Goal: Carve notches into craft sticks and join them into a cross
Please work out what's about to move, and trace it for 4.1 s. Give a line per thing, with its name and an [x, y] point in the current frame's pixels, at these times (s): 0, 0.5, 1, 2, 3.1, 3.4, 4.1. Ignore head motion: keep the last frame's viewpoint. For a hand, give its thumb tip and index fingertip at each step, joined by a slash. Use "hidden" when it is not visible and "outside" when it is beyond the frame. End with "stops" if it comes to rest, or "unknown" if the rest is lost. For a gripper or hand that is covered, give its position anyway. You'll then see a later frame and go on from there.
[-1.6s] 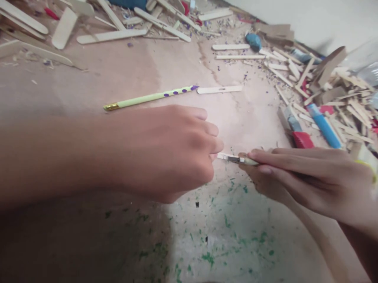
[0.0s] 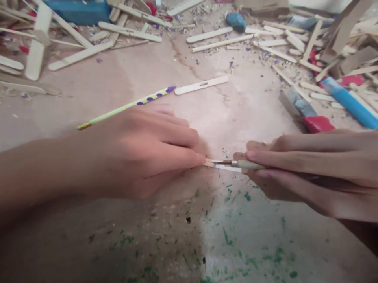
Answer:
wooden-handled carving knife: [260, 166] [254, 171] [259, 167] [334, 89] [273, 100] [271, 105] [272, 106]
wooden craft stick: [214, 165] [212, 165] [211, 166] [211, 153] [205, 143] [206, 144] [208, 149]
left hand: [194, 158]/[203, 166] [194, 151]/[200, 145] [207, 161]/[193, 167] [197, 145]/[190, 149] [187, 132]/[196, 141] [183, 134]/[193, 144] [185, 133]/[187, 146]
right hand: [259, 169]/[236, 160] [268, 186]/[241, 167] [265, 175]/[240, 163] [249, 119]/[268, 139] [226, 113]/[231, 133] [225, 115]/[230, 131] [223, 118]/[233, 134]

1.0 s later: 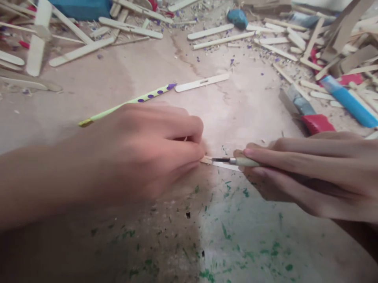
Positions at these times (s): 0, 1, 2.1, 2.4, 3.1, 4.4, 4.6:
wooden-handled carving knife: [259, 164] [335, 84] [274, 95] [272, 101] [273, 102] [274, 126] [270, 118]
wooden craft stick: [211, 162] [212, 149] [206, 140] [207, 140] [208, 146] stops
left hand: [207, 156]/[194, 163] [197, 141]/[191, 146] [188, 128]/[197, 138] [184, 130]/[194, 141] [186, 129]/[187, 143] [187, 130]/[198, 144] [189, 129]/[197, 144]
right hand: [264, 172]/[240, 159] [250, 115]/[268, 135] [227, 108]/[232, 129] [226, 111]/[231, 127] [224, 114]/[234, 130] [223, 129]/[235, 137] [224, 124]/[232, 128]

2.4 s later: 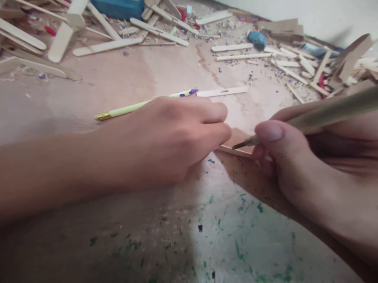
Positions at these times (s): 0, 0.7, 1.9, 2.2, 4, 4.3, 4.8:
wooden-handled carving knife: [310, 119] [312, 121] [309, 144] [308, 136] hidden [311, 131] [314, 134]
right hand: [257, 123]/[257, 140] [253, 126]/[261, 143] [250, 141]/[258, 150] [252, 136]/[261, 141] unknown

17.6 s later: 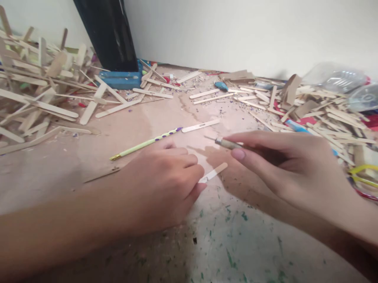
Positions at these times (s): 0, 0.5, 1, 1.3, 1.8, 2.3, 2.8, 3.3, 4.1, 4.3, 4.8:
wooden-handled carving knife: [242, 149] [265, 181] [257, 200] [255, 204] [253, 199] [255, 197] [258, 196] [275, 206] outside outside outside
wooden craft stick: [207, 178] [208, 178] [212, 186] [212, 188] [212, 188] [212, 189] [207, 186] [206, 196] outside outside outside
left hand: [204, 178]/[189, 190] [202, 188]/[218, 167] [217, 207]/[220, 170] [222, 212]/[220, 170] [223, 214]/[219, 171] [221, 214]/[221, 174] [226, 215]/[225, 162] [193, 172]/[191, 183] outside outside outside
right hand: [234, 152]/[222, 145] [257, 180]/[244, 179] [250, 198]/[220, 189] [253, 203]/[222, 193] [246, 201]/[221, 190] [248, 197]/[228, 189] [247, 197]/[227, 191] [263, 208]/[238, 196] unknown

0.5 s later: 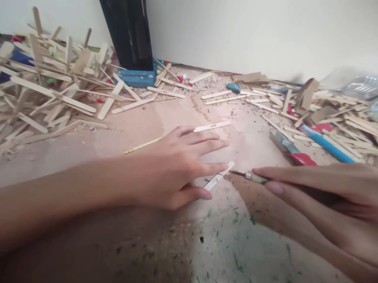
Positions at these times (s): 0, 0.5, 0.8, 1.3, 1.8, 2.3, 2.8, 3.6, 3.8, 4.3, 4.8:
wooden-handled carving knife: [278, 186] [268, 205] [265, 209] [263, 203] [265, 201] [269, 200] [285, 212] outside outside outside outside
wooden craft stick: [216, 179] [220, 188] [220, 189] [220, 190] [220, 190] [216, 187] [214, 196] outside outside outside outside
left hand: [210, 188]/[227, 168] [225, 208]/[229, 172] [230, 214]/[228, 172] [231, 216]/[227, 173] [228, 216]/[229, 175] [235, 217]/[234, 164] [202, 172]/[199, 183] outside outside outside outside
right hand: [269, 184]/[256, 182] [258, 202]/[230, 190] [262, 208]/[231, 194] [255, 205]/[230, 192] [257, 201]/[237, 191] [256, 200]/[237, 193] [273, 213]/[247, 199] outside outside outside outside

